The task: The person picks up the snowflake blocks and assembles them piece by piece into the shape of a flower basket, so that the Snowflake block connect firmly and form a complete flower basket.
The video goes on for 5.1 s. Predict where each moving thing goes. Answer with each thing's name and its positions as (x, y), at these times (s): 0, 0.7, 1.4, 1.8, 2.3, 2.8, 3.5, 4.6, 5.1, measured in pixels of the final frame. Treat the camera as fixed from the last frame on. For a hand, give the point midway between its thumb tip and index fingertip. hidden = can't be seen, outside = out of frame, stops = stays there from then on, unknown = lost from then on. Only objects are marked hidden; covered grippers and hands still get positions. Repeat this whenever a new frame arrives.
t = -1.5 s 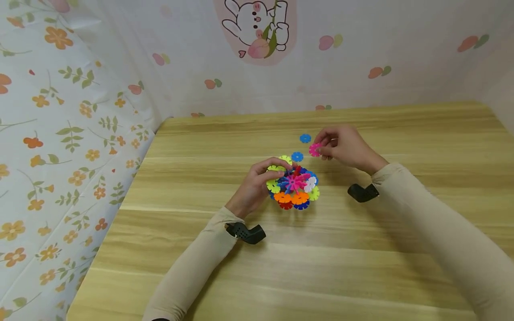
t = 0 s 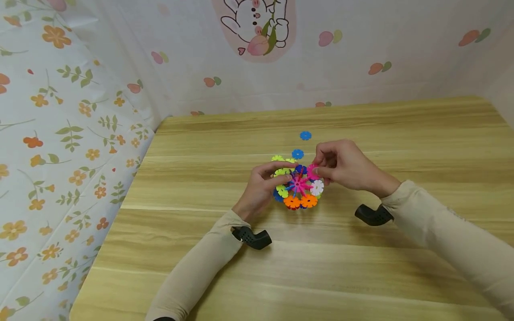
multicolored snowflake block basket: (298, 187) (292, 187) (293, 193) (293, 192) (292, 189) (294, 191) (297, 196) (353, 154) (374, 149)
pink snowflake block: (313, 171) (308, 173) (310, 179) (310, 178) (308, 175) (311, 179) (314, 188) (361, 141) (381, 136)
purple snowflake block: hidden hidden (332, 147) (327, 154) (303, 160) (304, 168) (305, 176) (347, 137) (368, 133)
left hand: (296, 170) (292, 169) (293, 173) (291, 172) (290, 168) (294, 172) (300, 177) (340, 139) (367, 133)
right hand: (319, 172) (320, 155) (337, 148) (332, 152) (309, 159) (309, 167) (310, 175) (357, 158) (381, 147)

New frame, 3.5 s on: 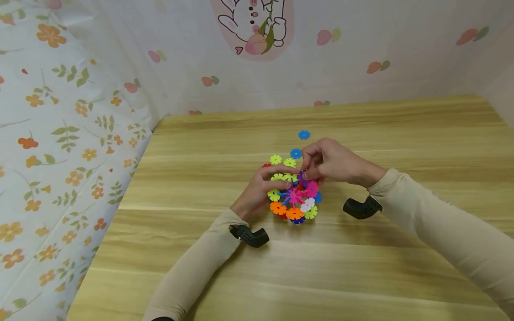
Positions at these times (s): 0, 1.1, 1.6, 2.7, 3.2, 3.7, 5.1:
multicolored snowflake block basket: (295, 197) (351, 154) (372, 149) stops
pink snowflake block: (312, 188) (359, 140) (379, 135) (379, 131) stops
purple snowflake block: (303, 177) (346, 136) (367, 132) stops
red snowflake block: (266, 166) (266, 166) (266, 166) (266, 166) (266, 166) (266, 166) (274, 150)
left hand: (298, 177) (339, 139) (365, 133) (313, 134) (270, 153) (267, 165) (283, 156)
right hand: (308, 176) (355, 158) (379, 147) (398, 136) (326, 147) (295, 149) (301, 154)

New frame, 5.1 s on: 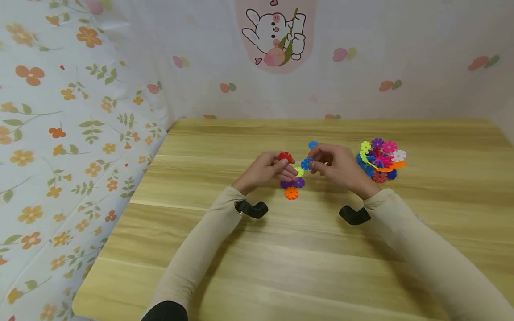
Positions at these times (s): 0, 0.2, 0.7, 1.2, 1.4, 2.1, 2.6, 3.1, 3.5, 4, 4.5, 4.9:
red snowflake block: (285, 158) (295, 159) (298, 157) (300, 158) (300, 162) (287, 158) (284, 159) (288, 163) (289, 166) (291, 168) (294, 172) (293, 172)
blue snowflake block: (308, 164) (310, 159) (312, 156) (312, 157) (311, 161) (298, 155) (296, 157) (300, 159) (302, 164) (304, 166) (305, 171) (304, 174)
purple snowflake block: (299, 183) (299, 183) (299, 183) (299, 183) (299, 183) (299, 183) (298, 181) (307, 183) (317, 161) (319, 160) (316, 168) (314, 172)
left hand: (295, 163) (301, 161) (306, 162) (306, 163) (308, 166) (295, 162) (294, 157) (301, 160) (304, 162) (306, 165) (307, 170) (305, 171)
right hand: (313, 163) (315, 157) (318, 155) (319, 156) (318, 161) (306, 173) (304, 186) (308, 184) (321, 163) (324, 160) (320, 168) (319, 169)

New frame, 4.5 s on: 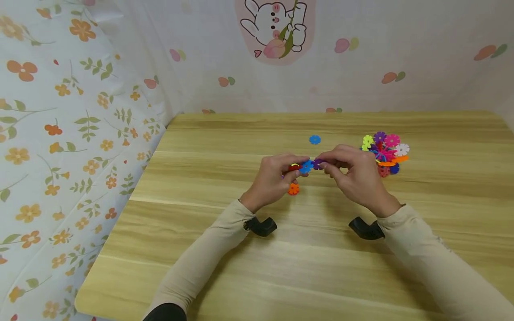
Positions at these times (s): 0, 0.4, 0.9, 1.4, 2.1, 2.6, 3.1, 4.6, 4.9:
red snowflake block: (295, 168) (294, 168) (292, 171) (269, 161) (273, 164) (281, 172) (290, 180) hidden hidden
blue snowflake block: (306, 167) (305, 170) (304, 171) (279, 159) hidden hidden hidden (283, 167) (284, 168)
purple snowflake block: (318, 164) (316, 167) (313, 166) (291, 158) (296, 160) (303, 161) (307, 164) (289, 160) (291, 162)
orange snowflake block: (293, 188) (293, 188) (293, 188) (292, 188) (299, 171) (315, 163) (315, 168) (300, 160) (302, 162)
pink snowflake block: hidden hidden hidden hidden (282, 194) (282, 194) (282, 194) (291, 195) (310, 181)
left hand: (309, 166) (307, 167) (311, 170) (295, 159) (299, 161) (305, 164) (312, 165) (307, 162) (308, 164)
right hand: (322, 164) (321, 165) (316, 165) (299, 183) (305, 174) (322, 165) (323, 171) (297, 194) (314, 180)

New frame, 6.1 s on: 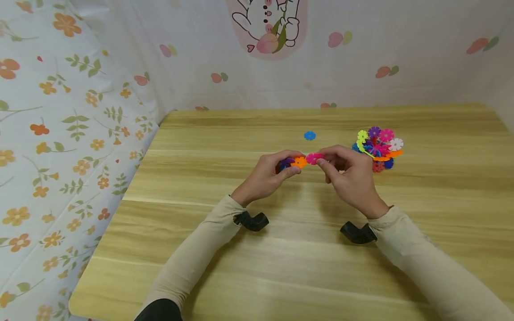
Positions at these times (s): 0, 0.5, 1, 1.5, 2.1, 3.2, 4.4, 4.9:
purple snowflake block: (287, 162) (288, 162) (267, 162) (269, 159) hidden hidden hidden hidden
orange snowflake block: (299, 162) (299, 161) (278, 158) hidden hidden hidden (276, 158) (274, 157)
pink snowflake block: (314, 158) (311, 160) (289, 157) (291, 158) (297, 153) (299, 155) (286, 153) (283, 151)
yellow-green snowflake block: hidden hidden (291, 164) (296, 167) (310, 155) (305, 161) (298, 159) (296, 156)
purple snowflake block: (282, 174) (282, 174) (282, 174) (282, 174) (282, 174) hidden hidden (311, 161)
left hand: (306, 164) (307, 164) (292, 159) (294, 158) (300, 154) stops
right hand: (320, 159) (313, 163) (301, 166) (300, 163) (318, 157) (311, 163) (299, 169) (315, 163)

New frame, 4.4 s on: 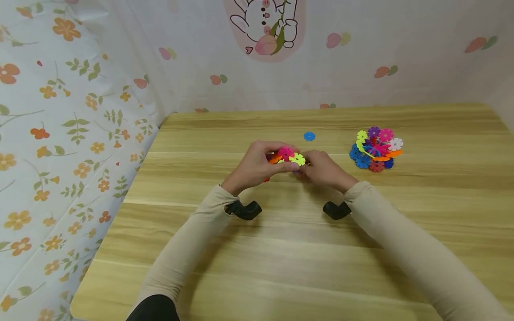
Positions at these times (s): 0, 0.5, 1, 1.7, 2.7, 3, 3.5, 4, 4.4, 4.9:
red snowflake block: (267, 179) hidden hidden (271, 188) (266, 174) (268, 177) (270, 180) (274, 183) (279, 190) (284, 196)
blue snowflake block: hidden hidden hidden hidden hidden (265, 174) (267, 176) (270, 176) (274, 182) (277, 188)
pink snowflake block: (285, 153) (283, 152) (282, 156) (282, 160) (271, 148) (271, 147) (272, 149) (275, 145) (276, 149) hidden
yellow-green snowflake block: (297, 160) (295, 157) (294, 159) (295, 162) (285, 147) (283, 146) hidden hidden hidden hidden
purple snowflake block: hidden (311, 161) (310, 163) (307, 162) (297, 148) (296, 147) (295, 148) (297, 143) (298, 147) (300, 154)
yellow-green snowflake block: hidden hidden hidden hidden (280, 163) (284, 163) (299, 161) (308, 150) (309, 153) (306, 160)
left hand: (301, 160) (300, 158) (300, 162) (302, 164) (298, 150) (298, 150) (297, 149) (299, 146) (301, 151) (301, 158)
right hand: (299, 169) (315, 164) (315, 164) (309, 165) (287, 165) (290, 165) (304, 159) (314, 152) (317, 157) (313, 164)

